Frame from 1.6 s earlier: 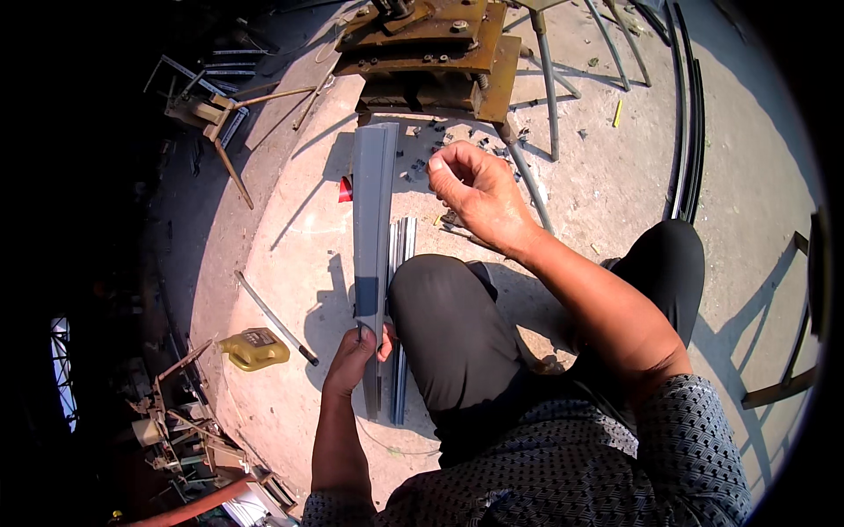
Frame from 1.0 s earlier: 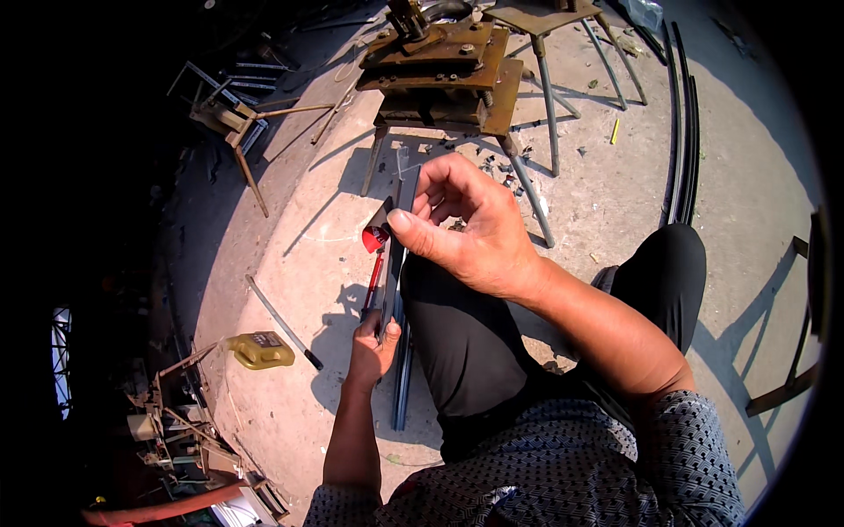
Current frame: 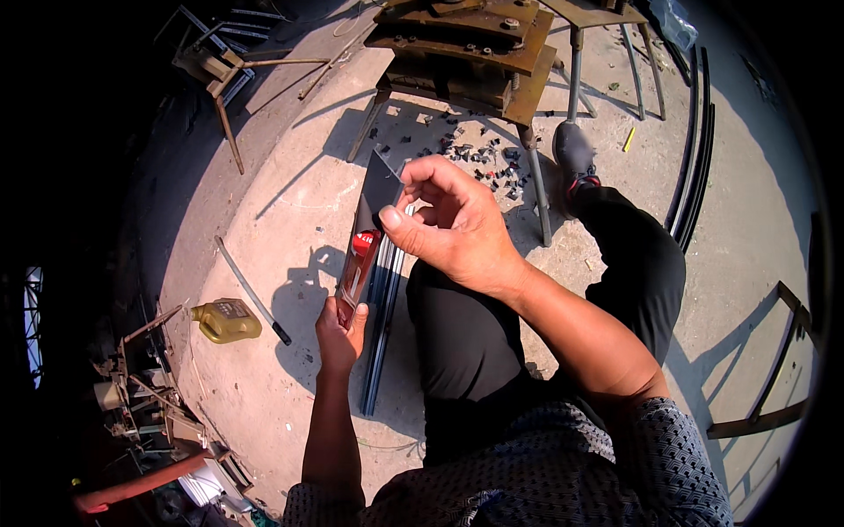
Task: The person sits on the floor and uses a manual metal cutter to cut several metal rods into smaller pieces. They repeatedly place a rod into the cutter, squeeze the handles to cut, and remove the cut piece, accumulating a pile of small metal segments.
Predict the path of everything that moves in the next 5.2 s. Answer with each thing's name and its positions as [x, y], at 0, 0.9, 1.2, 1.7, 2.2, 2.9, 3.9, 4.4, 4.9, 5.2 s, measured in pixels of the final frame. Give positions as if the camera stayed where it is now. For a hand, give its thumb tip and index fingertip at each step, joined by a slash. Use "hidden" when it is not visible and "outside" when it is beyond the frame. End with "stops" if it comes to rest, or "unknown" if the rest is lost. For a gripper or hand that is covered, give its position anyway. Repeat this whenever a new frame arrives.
gray aluminum profile with red film: [356, 270] [381, 243] [407, 225] [402, 224] [393, 234] [389, 246] [387, 259] [347, 277] [371, 277] [379, 280]
red-handled pliers: [460, 214] [460, 214] [460, 214] [460, 214] [460, 214] [466, 218] [455, 195] [439, 167] [428, 173] [431, 179]
left hand: [366, 303]/[349, 313] [379, 276]/[365, 279] [398, 266]/[385, 278] [400, 256]/[408, 280] [384, 263]/[415, 291] [381, 270]/[414, 302] [385, 303]/[392, 306] [364, 312]/[369, 316] [380, 314]/[382, 315] [386, 313]/[384, 313]
right hand: [384, 227]/[396, 188] [428, 147]/[437, 143] [448, 118]/[453, 128] [461, 166]/[463, 174] [500, 256]/[497, 231] [487, 255]/[488, 252] [467, 212]/[477, 211] [478, 171]/[458, 154] [460, 180]/[443, 156] [461, 186]/[448, 162]

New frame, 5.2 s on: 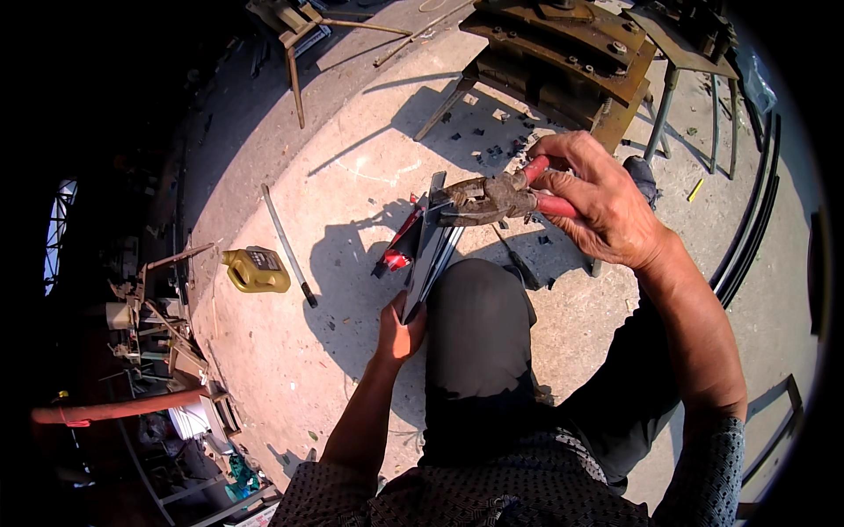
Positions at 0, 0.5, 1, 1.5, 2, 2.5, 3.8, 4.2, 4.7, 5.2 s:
gray aluminum profile with red film: [422, 270] [421, 282] [426, 288] [423, 285] [427, 283] [420, 285] [413, 292] [413, 289] [421, 276] [425, 258]
red-handled pliers: [517, 196] [512, 213] [513, 224] [505, 216] [514, 211] [510, 227] [505, 242] [505, 243] [511, 230] [513, 189]
left hand: [421, 305]/[419, 304] [421, 305]/[414, 306] [414, 304]/[410, 303] [416, 305]/[411, 303] [419, 304]/[414, 300] [436, 300]/[429, 275] [454, 287]/[428, 272] [452, 280]/[430, 265] [456, 275]/[435, 260] [441, 266]/[417, 266]
right hand: [541, 208]/[535, 180] [538, 224]/[551, 201] [540, 230]/[565, 211] [528, 226]/[530, 186] [535, 225]/[538, 195] [531, 231]/[539, 205] [532, 234]/[541, 214] [529, 231]/[542, 211] [528, 225]/[535, 201] [524, 211]/[526, 197]

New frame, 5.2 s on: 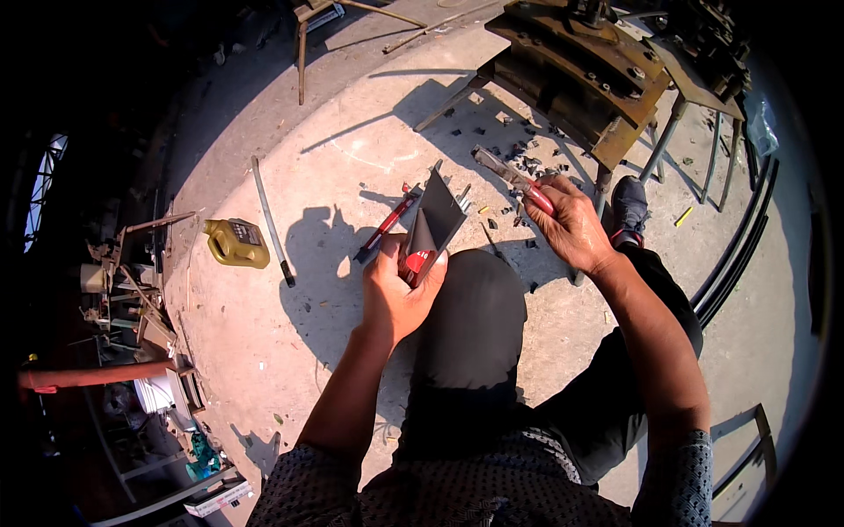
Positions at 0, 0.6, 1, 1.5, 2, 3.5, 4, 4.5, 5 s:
gray aluminum profile with red film: [425, 244] [440, 228] [481, 200] [492, 197] [491, 194] stops
red-handled pliers: [525, 186] [543, 277] [558, 244] stops
left hand: [441, 254]/[415, 251] [439, 259]/[424, 266] [483, 214]/[464, 225] [489, 217]/[468, 220] [488, 213]/[466, 217] [485, 203]/[457, 216] stops
right hand: [526, 210]/[529, 197] [534, 292]/[546, 294] [522, 180]/[525, 177] [525, 156]/[524, 157] [530, 151]/[526, 155] [543, 125]/[525, 140] [545, 125]/[524, 145] [537, 125]/[522, 143] [533, 124]/[517, 138]

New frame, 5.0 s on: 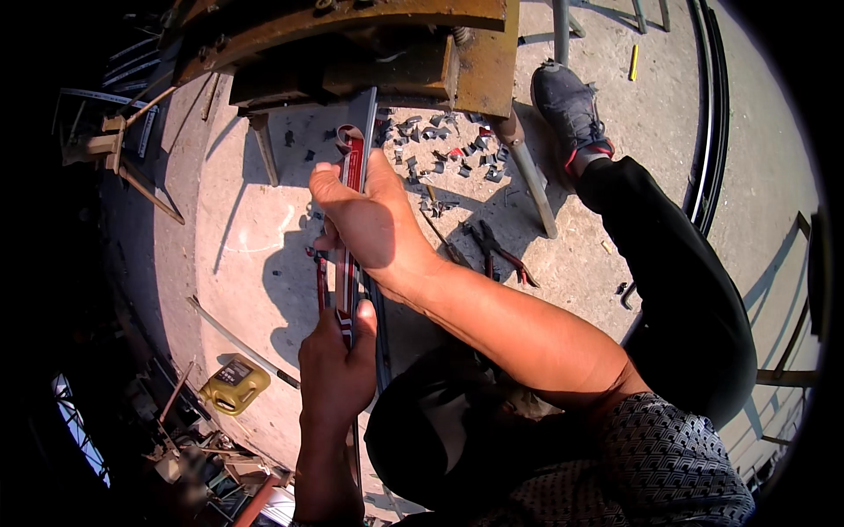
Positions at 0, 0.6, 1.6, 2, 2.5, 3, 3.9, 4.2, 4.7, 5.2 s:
gray aluminum profile with red film: [347, 292] [347, 301] [360, 293] [357, 292] [368, 294] [369, 292] [342, 290] [338, 292] [356, 292] [376, 291]
left hand: [366, 305]/[353, 332] [364, 311]/[360, 336] [388, 303]/[371, 326] [387, 302]/[371, 321] [397, 301]/[381, 321] [398, 299]/[371, 317] [372, 305]/[355, 318] [363, 303]/[349, 325] [383, 305]/[368, 326] [402, 299]/[389, 308]

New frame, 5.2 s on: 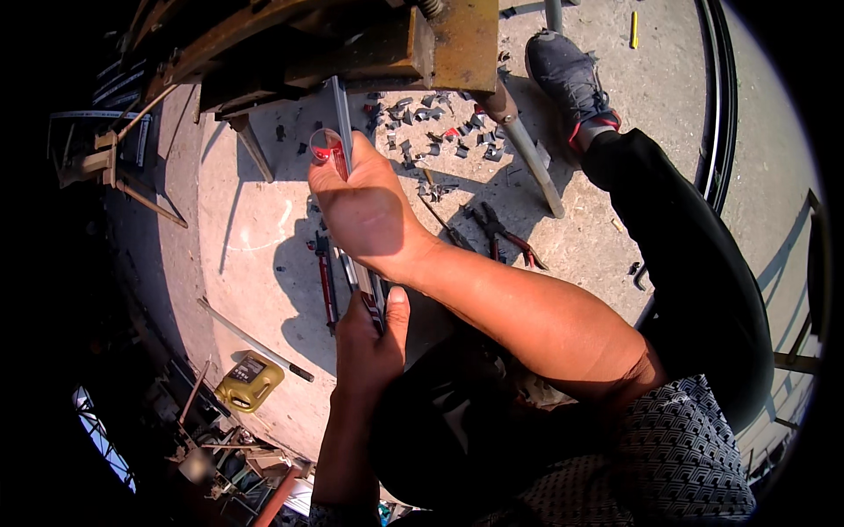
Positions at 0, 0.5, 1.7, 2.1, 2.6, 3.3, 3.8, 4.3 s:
gray aluminum profile with red film: [368, 290] [377, 289] [367, 310] [364, 314] [362, 312] [362, 315] [372, 311] [376, 308]
left hand: [398, 294]/[387, 303] [403, 294]/[369, 264] [407, 411]/[412, 400] [400, 426]/[411, 415] [404, 430]/[409, 429] [418, 432]/[406, 435] [413, 414]/[418, 419] [402, 407]/[415, 412]

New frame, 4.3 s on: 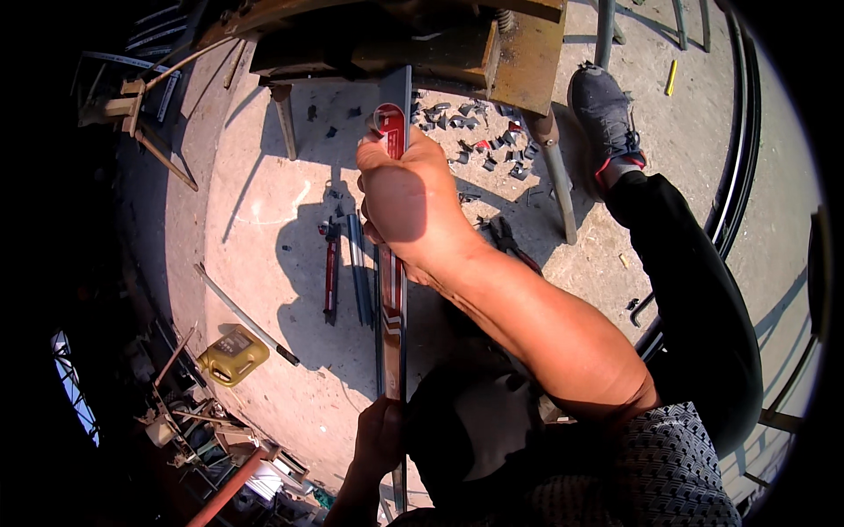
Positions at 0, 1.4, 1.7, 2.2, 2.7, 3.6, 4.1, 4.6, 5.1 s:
gray aluminum profile with red film: [392, 300] [370, 269] [362, 288] [370, 287] [368, 283] [374, 282] [376, 272] [369, 276] [363, 286]
left hand: [395, 403]/[405, 410] [366, 352]/[374, 363] [366, 343]/[374, 356] [367, 339]/[380, 342] [367, 327]/[381, 333] [374, 327]/[381, 339] [374, 329]/[386, 335] [372, 330]/[383, 333] [370, 344]/[379, 343]
right hand: [359, 140]/[366, 155] [342, 170]/[361, 174] [347, 199]/[354, 221] [358, 184]/[362, 214] [358, 169]/[362, 198] [363, 171]/[370, 199] [365, 174]/[370, 197] [401, 100]/[409, 58] [389, 101]/[370, 87]

